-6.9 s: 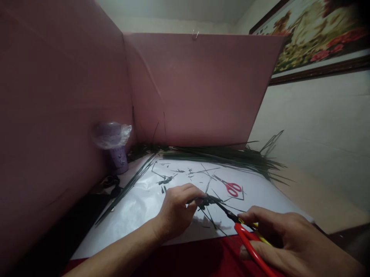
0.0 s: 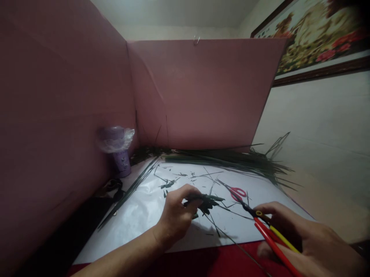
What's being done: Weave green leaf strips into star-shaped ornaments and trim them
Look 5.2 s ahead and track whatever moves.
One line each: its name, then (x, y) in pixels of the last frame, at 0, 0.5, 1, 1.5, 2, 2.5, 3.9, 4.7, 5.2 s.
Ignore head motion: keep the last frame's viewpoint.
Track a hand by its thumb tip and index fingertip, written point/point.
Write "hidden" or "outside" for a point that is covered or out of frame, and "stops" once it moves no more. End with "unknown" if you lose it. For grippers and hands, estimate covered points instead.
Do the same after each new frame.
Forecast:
red and yellow handled scissors: (260, 221) (232, 201) (194, 206) (186, 209) stops
woven green leaf star ornament: (205, 202) (198, 200) (191, 194) (192, 194) (194, 192) (197, 190) (188, 197) (194, 190) (195, 190)
left hand: (200, 201)/(202, 199) (197, 193)/(191, 189) (187, 181)/(185, 184) (186, 183)/(186, 185) (181, 175)/(188, 184) (191, 183)/(190, 190) (190, 191)/(187, 190) (187, 192)/(186, 186) (188, 195)/(186, 185)
right hand: (256, 244)/(254, 219) (235, 205)/(233, 197) (199, 196)/(197, 201) (213, 179)/(204, 186) (200, 190)/(203, 192) (203, 186)/(205, 188) (199, 195)/(203, 201) (205, 189)/(206, 194) (205, 189)/(207, 195)

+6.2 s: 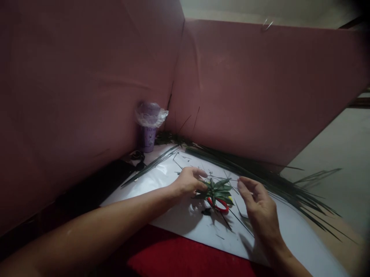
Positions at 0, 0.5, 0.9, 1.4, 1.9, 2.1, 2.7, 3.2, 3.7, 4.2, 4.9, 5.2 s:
woven green leaf star ornament: (213, 190) (214, 202) (221, 196) (217, 197) (218, 194) (218, 194) (217, 194) (215, 196) stops
left hand: (208, 189)/(208, 177) (214, 197)/(217, 181) (222, 187)/(218, 176) (217, 189)/(215, 174) (217, 191)/(217, 175) (216, 192)/(217, 176) (218, 193)/(218, 175) (215, 194)/(216, 178) (214, 189)/(212, 178) (214, 190)/(212, 180) (214, 188)/(212, 183) (214, 183)/(212, 182)
right hand: (237, 184)/(238, 180) (217, 201)/(215, 200) (222, 193)/(221, 194) (221, 195)/(215, 192) (221, 194)/(219, 192) (221, 195)/(219, 193) (220, 195)/(219, 193) (218, 194)/(218, 192) stops

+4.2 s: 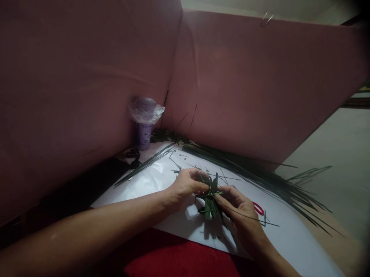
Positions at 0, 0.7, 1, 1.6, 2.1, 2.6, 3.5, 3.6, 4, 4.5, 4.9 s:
woven green leaf star ornament: (210, 195) (211, 196) (212, 196) (209, 194) (211, 194) (237, 208) (233, 201) (233, 202) (235, 204) (234, 204) (231, 203)
left hand: (211, 189)/(208, 178) (210, 187)/(209, 182) (210, 182)/(208, 181) (213, 191)/(212, 183) (218, 193)/(211, 188) (226, 206)/(244, 218) (238, 202)/(234, 203) (238, 202)/(233, 204) (235, 205)/(237, 201) (236, 206)/(237, 202) (234, 205)/(234, 204)
right hand: (216, 195)/(214, 191) (215, 195)/(215, 191) (215, 193)/(214, 189) (213, 195)/(212, 194) (214, 198)/(212, 196) (240, 212)/(243, 200) (245, 215)/(238, 214) (244, 215)/(237, 215) (245, 220)/(239, 209) (243, 212)/(237, 207) (237, 210)/(232, 197)

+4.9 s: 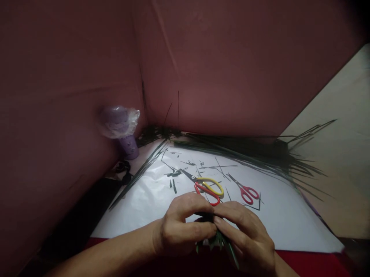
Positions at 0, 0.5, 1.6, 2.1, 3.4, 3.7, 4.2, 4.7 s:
left hand: (216, 236)/(216, 232) (216, 237)/(218, 231) (216, 230)/(217, 226) (212, 223)/(216, 223) (215, 233)/(217, 226) (216, 233)/(218, 227) (215, 236)/(217, 228) (218, 235)/(218, 229)
right hand: (223, 228)/(215, 222) (225, 226)/(218, 230) (233, 231)/(219, 228) (230, 229)/(217, 226) (229, 230)/(223, 231) (231, 229)/(222, 229) (232, 231)/(219, 226) (229, 236)/(218, 231)

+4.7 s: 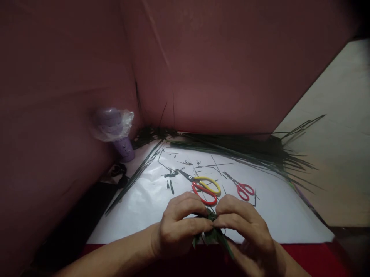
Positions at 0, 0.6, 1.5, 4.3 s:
left hand: (215, 235)/(215, 229) (216, 239)/(216, 230) (213, 238)/(214, 230) (213, 241)/(212, 238)
right hand: (226, 235)/(215, 231) (226, 233)/(220, 239) (224, 235)/(221, 239) (232, 268)/(214, 249)

